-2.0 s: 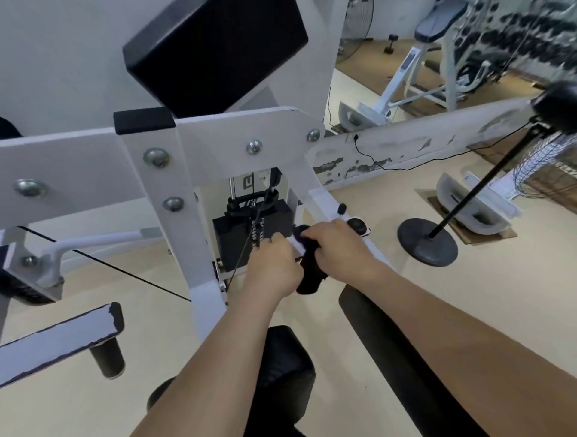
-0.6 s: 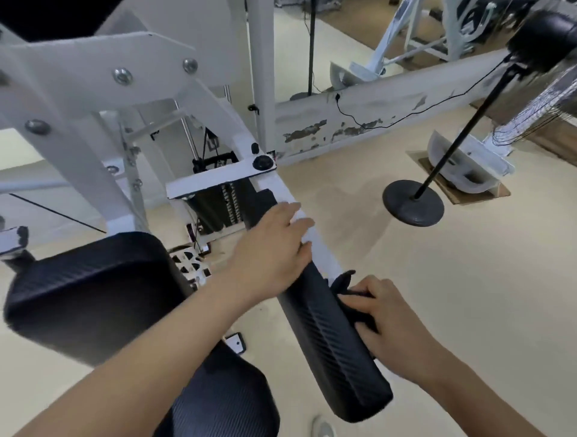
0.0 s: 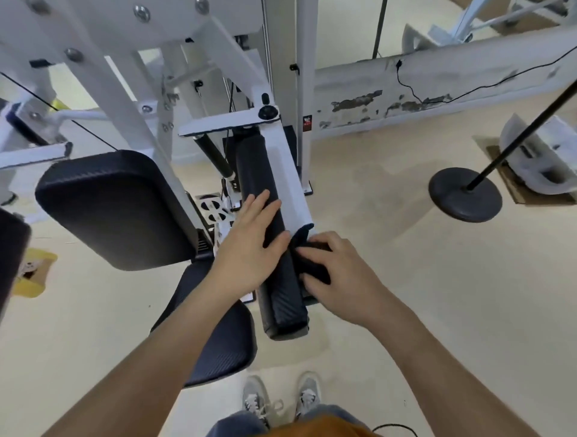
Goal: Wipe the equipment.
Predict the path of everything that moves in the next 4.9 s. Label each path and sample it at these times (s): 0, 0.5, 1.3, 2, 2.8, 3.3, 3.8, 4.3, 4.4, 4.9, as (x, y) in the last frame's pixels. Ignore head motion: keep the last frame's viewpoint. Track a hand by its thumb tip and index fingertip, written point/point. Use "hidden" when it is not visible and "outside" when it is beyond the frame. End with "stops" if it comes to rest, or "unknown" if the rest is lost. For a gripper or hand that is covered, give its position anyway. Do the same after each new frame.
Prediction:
black cleaning cloth: (309, 258) (302, 233) (335, 214) (308, 200) (285, 144) (288, 140) (277, 100) (243, 67) (243, 75) (241, 56)
left hand: (287, 228)/(277, 193) (284, 250)/(278, 217) (288, 228)/(300, 218) (282, 233)/(263, 190) (290, 219)/(264, 187) (266, 129)/(250, 109) (247, 113)/(248, 116) (249, 115)/(247, 112) (251, 117)/(248, 111) (250, 58)/(237, 50)
right hand: (302, 275)/(288, 251) (297, 242)/(294, 223) (353, 191)/(344, 189) (292, 229)/(300, 193) (277, 171)/(287, 140) (289, 130)/(285, 120) (277, 108)/(269, 87) (240, 60)/(242, 37) (247, 87)/(245, 52) (247, 70)/(231, 34)

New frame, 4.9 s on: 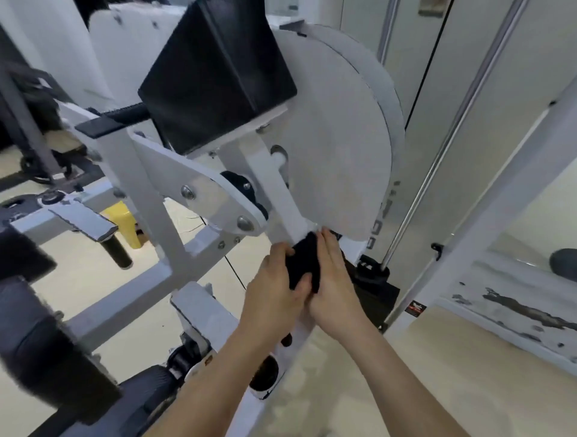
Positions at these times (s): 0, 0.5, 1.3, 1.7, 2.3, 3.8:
black cleaning cloth: (304, 261) (322, 293) (282, 198) (288, 203) (270, 168) (281, 26)
left hand: (309, 274)/(299, 255) (309, 288)/(299, 281) (300, 274)/(325, 215) (246, 183)/(251, 186) (247, 186)/(256, 177) outside
right hand: (302, 277)/(314, 229) (339, 279)/(329, 273) (269, 198)/(277, 160) (273, 190)/(277, 182) (273, 177)/(257, 154) (279, 7)/outside

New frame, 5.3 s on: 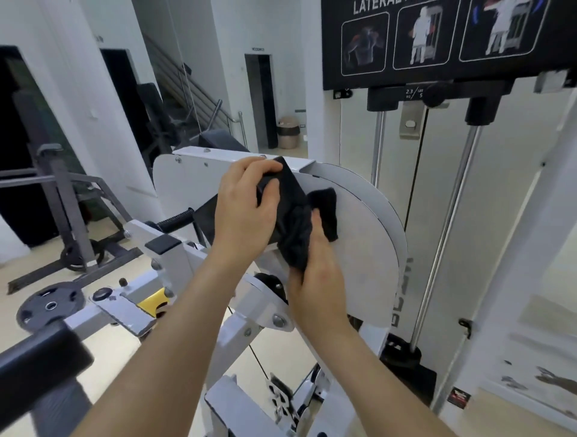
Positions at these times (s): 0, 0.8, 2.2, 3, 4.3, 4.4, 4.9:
black cleaning cloth: (299, 219) (345, 252) (359, 181) (364, 257) (418, 249) (398, 262) (343, 192)
left hand: (270, 180)/(280, 166) (302, 238)/(311, 234) (315, 152)/(304, 162) (385, 186)/(345, 204) (406, 215)/(390, 214) (404, 211)/(381, 213) (332, 155)/(319, 165)
right hand: (296, 261)/(306, 213) (354, 263)/(346, 266) (344, 164)/(333, 146) (364, 255)/(345, 246) (405, 213)/(396, 223) (394, 223)/(388, 244) (334, 152)/(317, 154)

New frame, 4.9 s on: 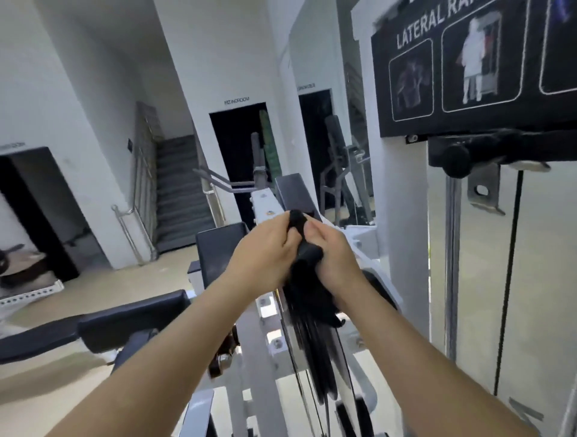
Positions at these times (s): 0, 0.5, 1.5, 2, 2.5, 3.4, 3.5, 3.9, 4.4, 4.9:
black cleaning cloth: (308, 268) (292, 252) (326, 402) outside (361, 433) outside (262, 384) outside outside outside
left hand: (294, 226)/(295, 233) (259, 208)/(254, 222) (345, 292)/(342, 301) (373, 414)/(369, 402) outside outside outside outside outside outside
right hand: (303, 222)/(283, 222) (270, 216)/(262, 226) (330, 354)/(315, 321) (378, 409)/(368, 421) outside/(366, 422) outside outside/(257, 408) outside outside outside

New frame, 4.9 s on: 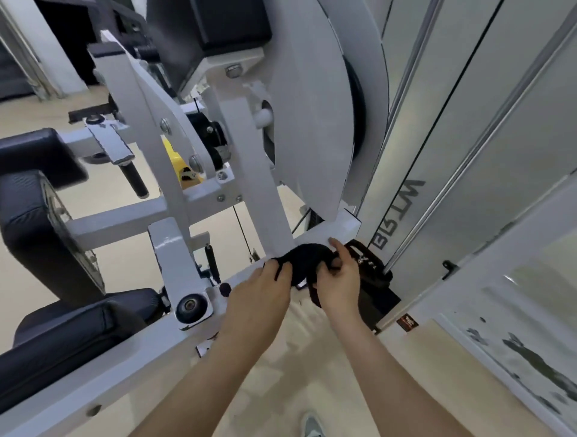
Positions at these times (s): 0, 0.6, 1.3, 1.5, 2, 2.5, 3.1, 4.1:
black cleaning cloth: (306, 264) (350, 215) (339, 228) (362, 236) (343, 201) (344, 186) (306, 191) (302, 197)
left hand: (266, 317)/(278, 282) (351, 251)/(353, 212) (341, 277)/(337, 239) (357, 283)/(360, 247) (341, 206)/(331, 207) (364, 205)/(355, 185) (365, 229)/(363, 233) (357, 232)/(366, 232)
right hand: (323, 262)/(328, 239) (363, 219)/(363, 208) (349, 240)/(346, 212) (372, 245)/(360, 234) (338, 210)/(334, 217) (349, 189)/(344, 199) (306, 187)/(306, 192) (303, 186)/(296, 188)

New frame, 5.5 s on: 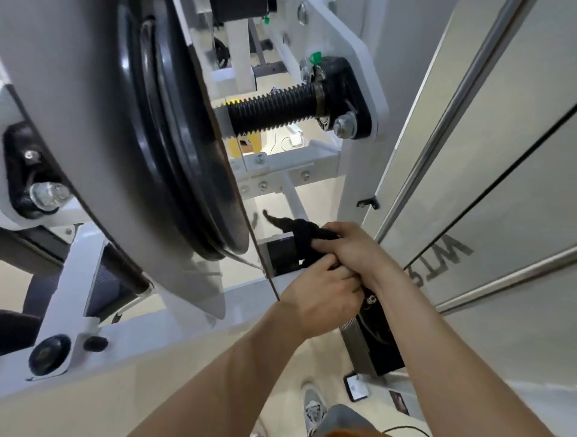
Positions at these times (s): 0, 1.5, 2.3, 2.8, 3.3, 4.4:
black cleaning cloth: (305, 238) (272, 301) outside outside outside hidden
left hand: (342, 303)/(340, 306) (198, 376)/(228, 325) (391, 436)/outside outside outside unknown
right hand: (313, 243)/(314, 246) (304, 317)/(293, 289) outside unknown

